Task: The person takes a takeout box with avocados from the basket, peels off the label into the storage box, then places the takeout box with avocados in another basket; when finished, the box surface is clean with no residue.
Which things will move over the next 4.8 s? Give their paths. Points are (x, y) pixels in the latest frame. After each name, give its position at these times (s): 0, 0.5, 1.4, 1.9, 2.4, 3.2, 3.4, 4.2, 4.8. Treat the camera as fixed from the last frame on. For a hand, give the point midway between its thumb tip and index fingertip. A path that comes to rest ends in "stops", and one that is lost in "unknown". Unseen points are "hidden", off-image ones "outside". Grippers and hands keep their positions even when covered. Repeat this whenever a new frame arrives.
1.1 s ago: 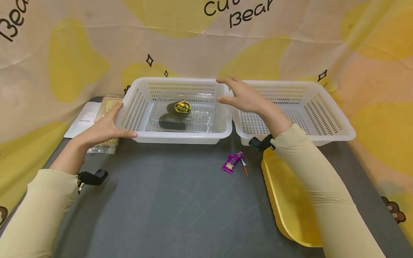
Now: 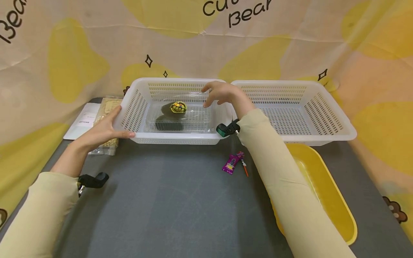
clear plastic takeout box with avocados: (180, 113) (179, 113) (178, 115) (180, 112) (182, 101) (196, 148) (204, 167) (216, 195) (218, 199)
round yellow and black sticker label: (178, 108) (177, 107) (170, 105) (174, 102) (177, 88) (189, 139) (194, 159) (207, 187) (213, 193)
right hand: (199, 98) (197, 101) (193, 94) (198, 89) (209, 78) (228, 120) (230, 138) (240, 169) (244, 180)

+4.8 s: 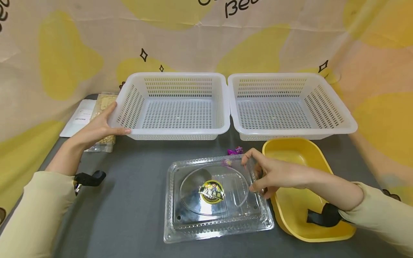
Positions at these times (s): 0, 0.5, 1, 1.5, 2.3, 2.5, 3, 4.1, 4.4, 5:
round yellow and black sticker label: (212, 191) (214, 191) (214, 190) (214, 190) (214, 190) (214, 190) (214, 190) (214, 192) (214, 192) (238, 171)
left hand: (121, 114) (133, 113) (198, 167) (200, 192) stops
right hand: (244, 177) (245, 178) (246, 178) (245, 178) (233, 159) (220, 163) (207, 177) (214, 185) (214, 185) (238, 163)

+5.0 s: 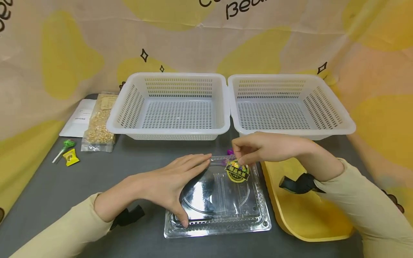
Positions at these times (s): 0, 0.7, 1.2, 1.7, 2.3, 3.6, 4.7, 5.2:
round yellow and black sticker label: (237, 171) (287, 171) (287, 175) (284, 174) (287, 176) stops
right hand: (238, 163) (287, 169) (287, 172) (284, 176) (292, 170) (308, 120) (332, 105) (331, 108)

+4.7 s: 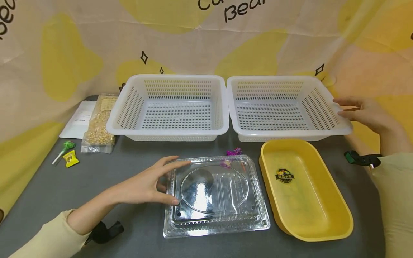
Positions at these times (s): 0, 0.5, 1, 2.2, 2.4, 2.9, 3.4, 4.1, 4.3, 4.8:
clear plastic takeout box with avocados: (216, 195) (216, 194) (216, 194) (223, 185) (232, 176) (266, 127) (286, 93) (285, 102) (285, 101) (283, 110)
left hand: (182, 180) (181, 179) (183, 176) (187, 163) (192, 154) (216, 108) (245, 79) (253, 87) (253, 86) (257, 98)

